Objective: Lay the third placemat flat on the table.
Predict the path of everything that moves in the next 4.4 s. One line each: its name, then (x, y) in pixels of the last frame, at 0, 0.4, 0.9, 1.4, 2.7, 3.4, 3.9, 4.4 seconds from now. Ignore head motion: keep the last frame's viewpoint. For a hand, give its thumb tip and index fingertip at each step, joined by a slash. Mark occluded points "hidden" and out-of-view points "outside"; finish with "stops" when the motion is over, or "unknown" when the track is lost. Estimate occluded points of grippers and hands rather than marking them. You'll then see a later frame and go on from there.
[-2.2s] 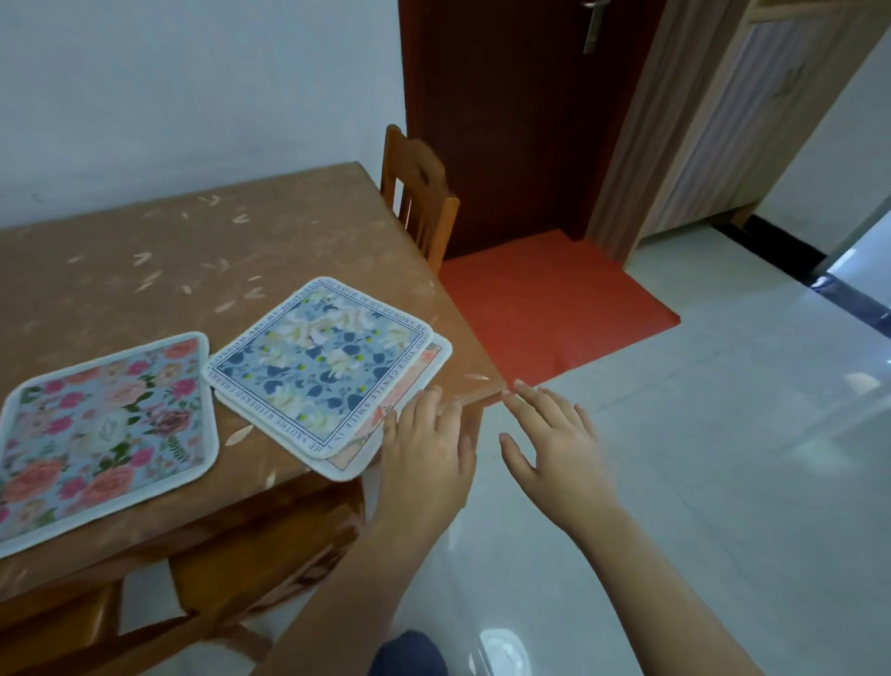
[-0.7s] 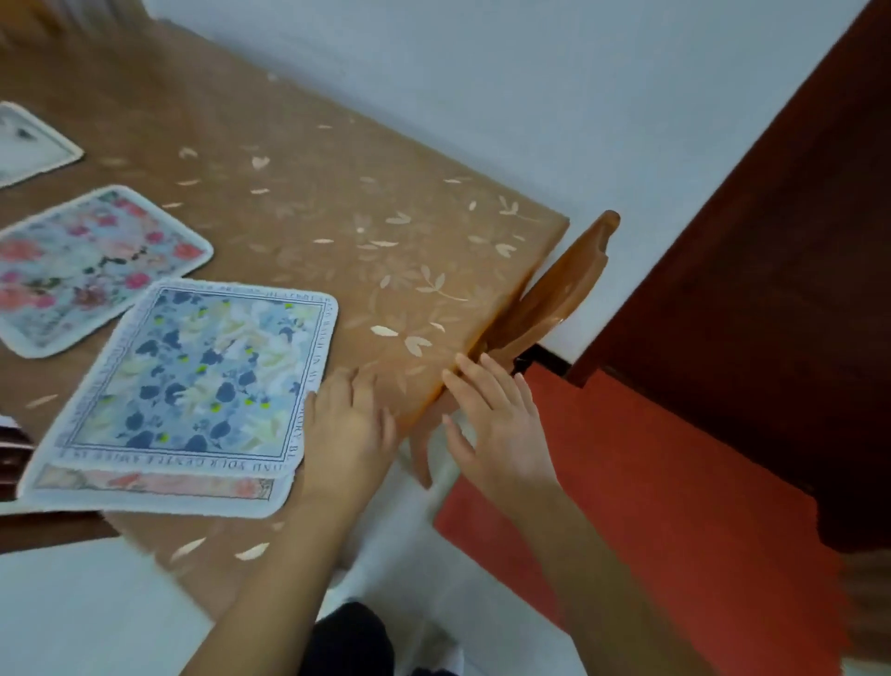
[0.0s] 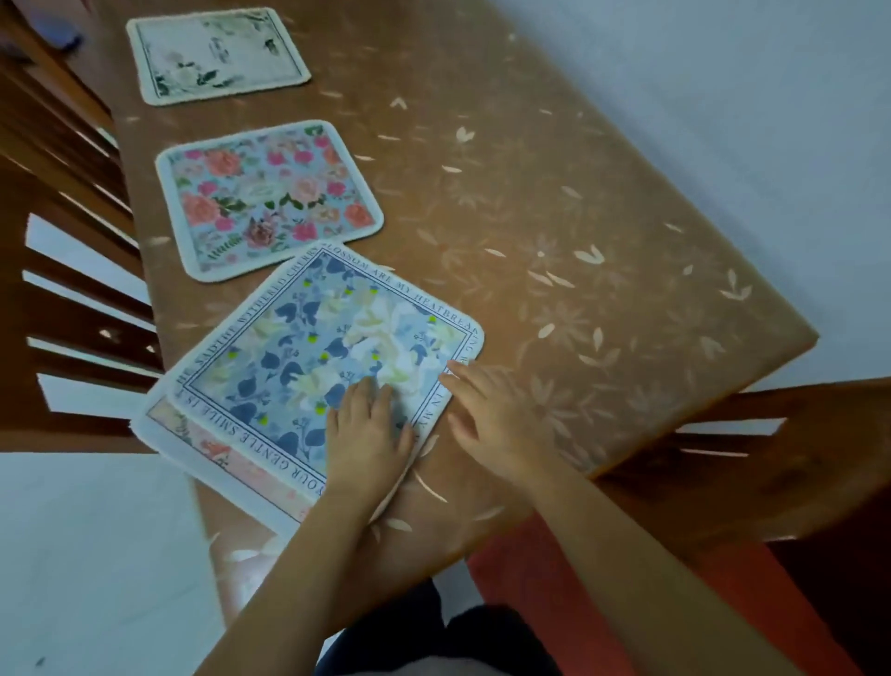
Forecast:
blue lily placemat with lettered border: (326, 362) (335, 367) (337, 364) (344, 363) (573, 301) (573, 308) (575, 316) (574, 315)
left hand: (407, 421)/(383, 386) (426, 445)/(387, 396) (418, 450)/(398, 424) (411, 447)/(409, 429) (605, 393)/(600, 367) (582, 415)/(589, 401) (586, 429)/(575, 396) (590, 424)/(570, 383)
right hand: (457, 413)/(446, 376) (430, 427)/(407, 383) (431, 416)/(415, 396) (454, 385)/(444, 381) (658, 364)/(655, 359) (658, 376)/(643, 343) (658, 384)/(640, 338) (651, 386)/(631, 345)

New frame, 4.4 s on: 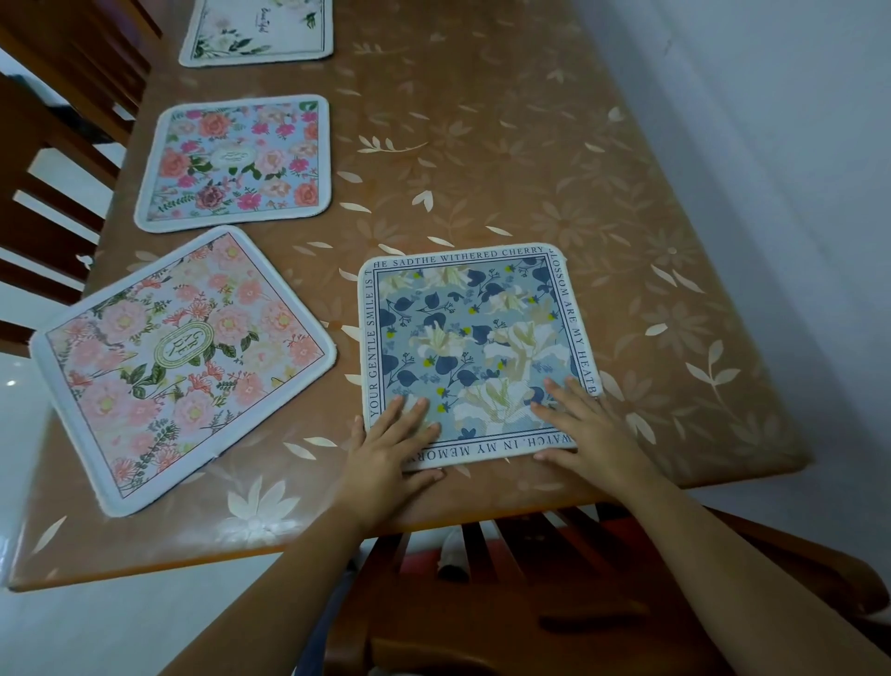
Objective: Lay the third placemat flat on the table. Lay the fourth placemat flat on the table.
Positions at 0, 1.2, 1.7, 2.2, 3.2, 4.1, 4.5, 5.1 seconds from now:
left hand: (440, 472)/(437, 420) (422, 477)/(430, 464) (431, 478)/(434, 439) (457, 412)/(451, 367) (427, 389)/(409, 345) (325, 448)/(312, 415) (153, 505)/(137, 454) (120, 521)/(117, 477)
right hand: (532, 451)/(530, 398) (569, 454)/(557, 446) (543, 467)/(535, 434) (470, 418)/(467, 369) (504, 395)/(502, 350) (367, 422)/(365, 386) (180, 476)/(186, 432) (136, 511)/(139, 474)

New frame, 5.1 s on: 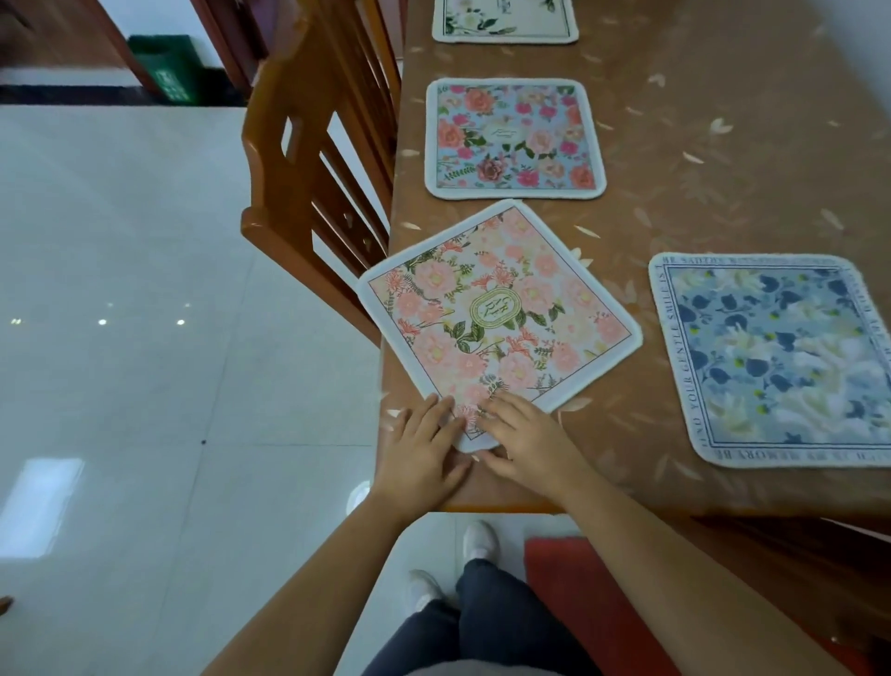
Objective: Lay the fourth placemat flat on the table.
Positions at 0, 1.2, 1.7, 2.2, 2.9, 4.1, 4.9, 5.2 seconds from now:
pink floral placemat: (496, 309) (317, 358) (81, 406) (117, 155) outside outside outside outside
left hand: (462, 462)/(457, 422) (185, 395)/(181, 390) outside (12, 63)/outside outside outside outside outside
right hand: (483, 455)/(484, 422) (223, 395)/(223, 383) (10, 291)/outside (43, 63)/(33, 52) outside outside outside outside

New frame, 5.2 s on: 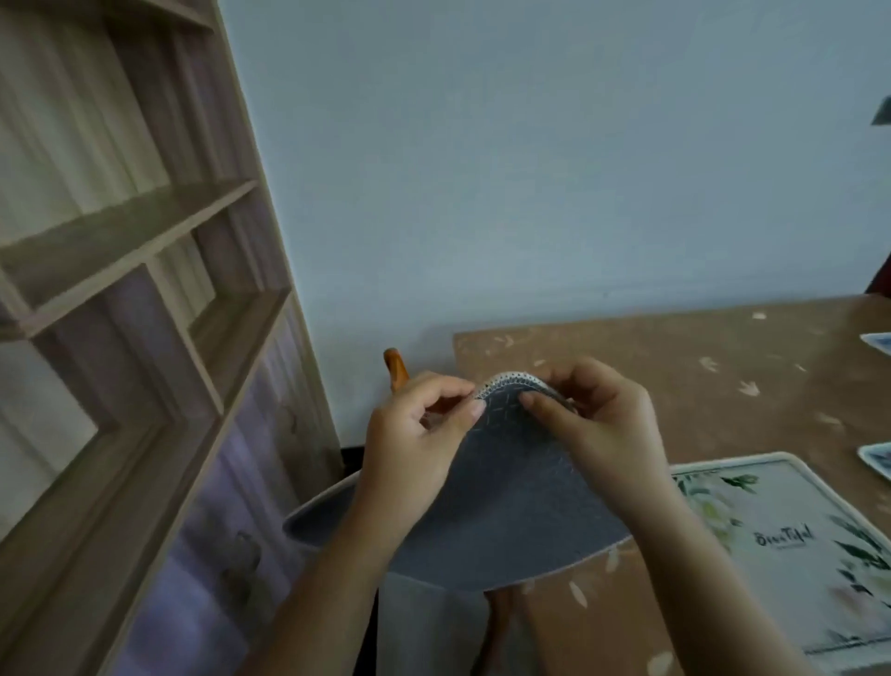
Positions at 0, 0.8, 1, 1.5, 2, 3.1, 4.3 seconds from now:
pink floral placemat: (487, 499) (453, 267) (480, 263) (545, 257) (548, 360) (548, 403) (558, 410)
left hand: (478, 400)/(487, 394) (483, 182)/(483, 176) (510, 188)/(510, 183) (563, 213)/(564, 212) (556, 376)/(558, 376) (479, 413)/(499, 401) (484, 411)/(506, 401)
right hand: (520, 396)/(532, 398) (509, 181)/(509, 174) (531, 190)/(532, 183) (584, 221)/(587, 214) (575, 394)/(577, 386) (518, 475)/(523, 469) (505, 451)/(545, 453)

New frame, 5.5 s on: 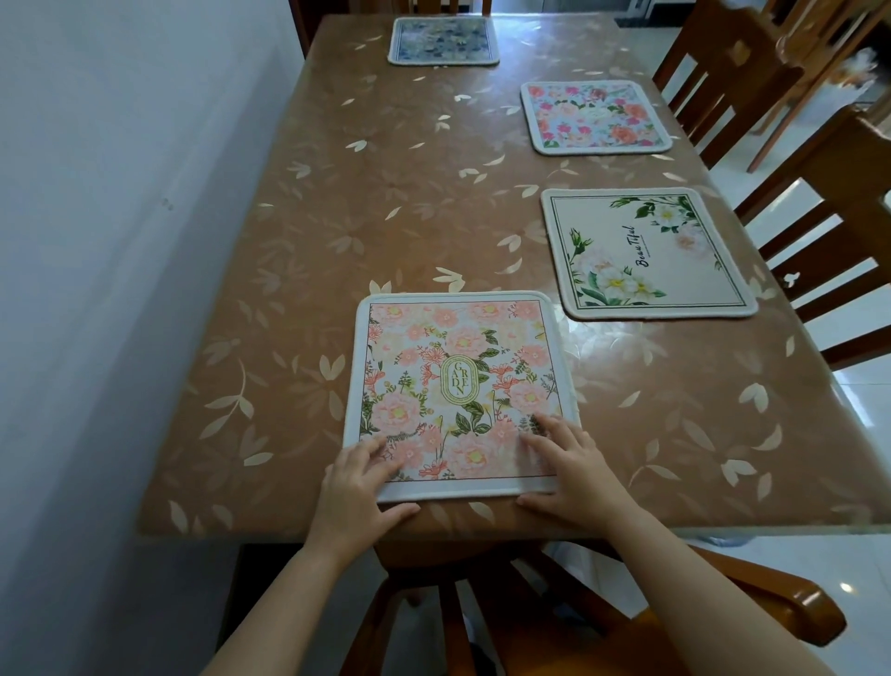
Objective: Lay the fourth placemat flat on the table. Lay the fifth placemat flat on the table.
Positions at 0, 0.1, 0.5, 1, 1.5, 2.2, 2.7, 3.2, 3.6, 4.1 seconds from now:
left hand: (414, 507)/(399, 453) (414, 511)/(400, 461) (403, 507)/(397, 469) (400, 505)/(399, 482) (394, 502)/(395, 475) (434, 447)/(417, 400) (437, 450)/(413, 405) (485, 457)/(458, 417) (713, 436)/(681, 384) outside
right hand: (516, 496)/(521, 427) (521, 494)/(523, 429) (524, 503)/(523, 450) (524, 483)/(525, 443) (524, 491)/(516, 438) (487, 467)/(498, 401) (489, 462)/(503, 391) (554, 454)/(548, 418) (724, 438)/(710, 379) outside

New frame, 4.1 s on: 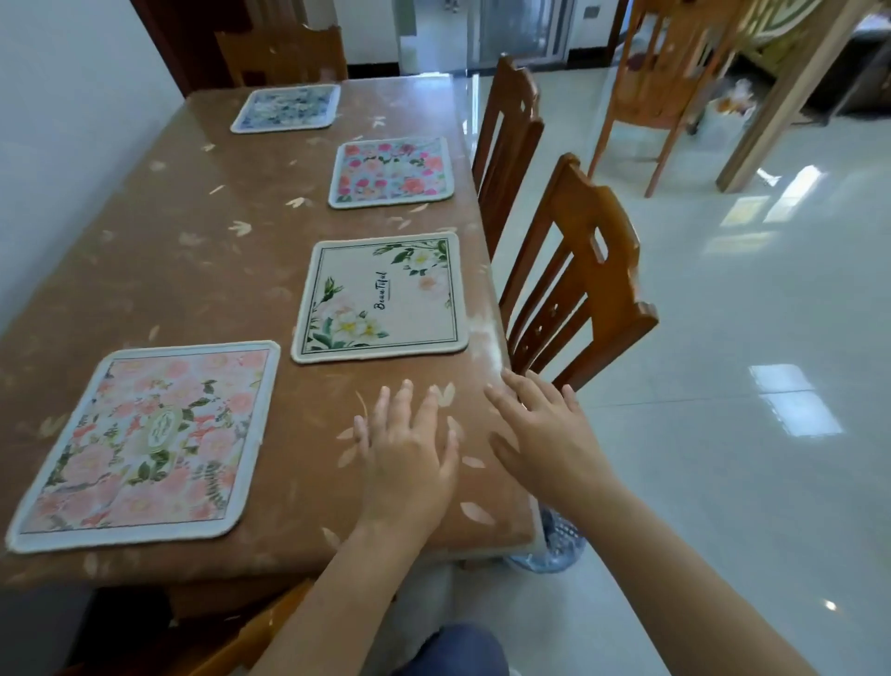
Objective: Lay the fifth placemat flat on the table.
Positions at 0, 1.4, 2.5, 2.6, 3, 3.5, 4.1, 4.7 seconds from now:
left hand: (451, 425)/(433, 379) (744, 223)/(700, 208) (525, 108)/(510, 97) (513, 101)/(497, 92) (486, 87)/(469, 81) (445, 126)/(431, 126) (450, 165)/(429, 172) (445, 168)/(435, 166)
right hand: (482, 425)/(479, 375) (739, 208)/(712, 179) (538, 86)/(519, 72) (524, 80)/(507, 66) (486, 61)/(468, 51) (443, 100)/(425, 94) (449, 152)/(427, 151) (449, 148)/(437, 146)

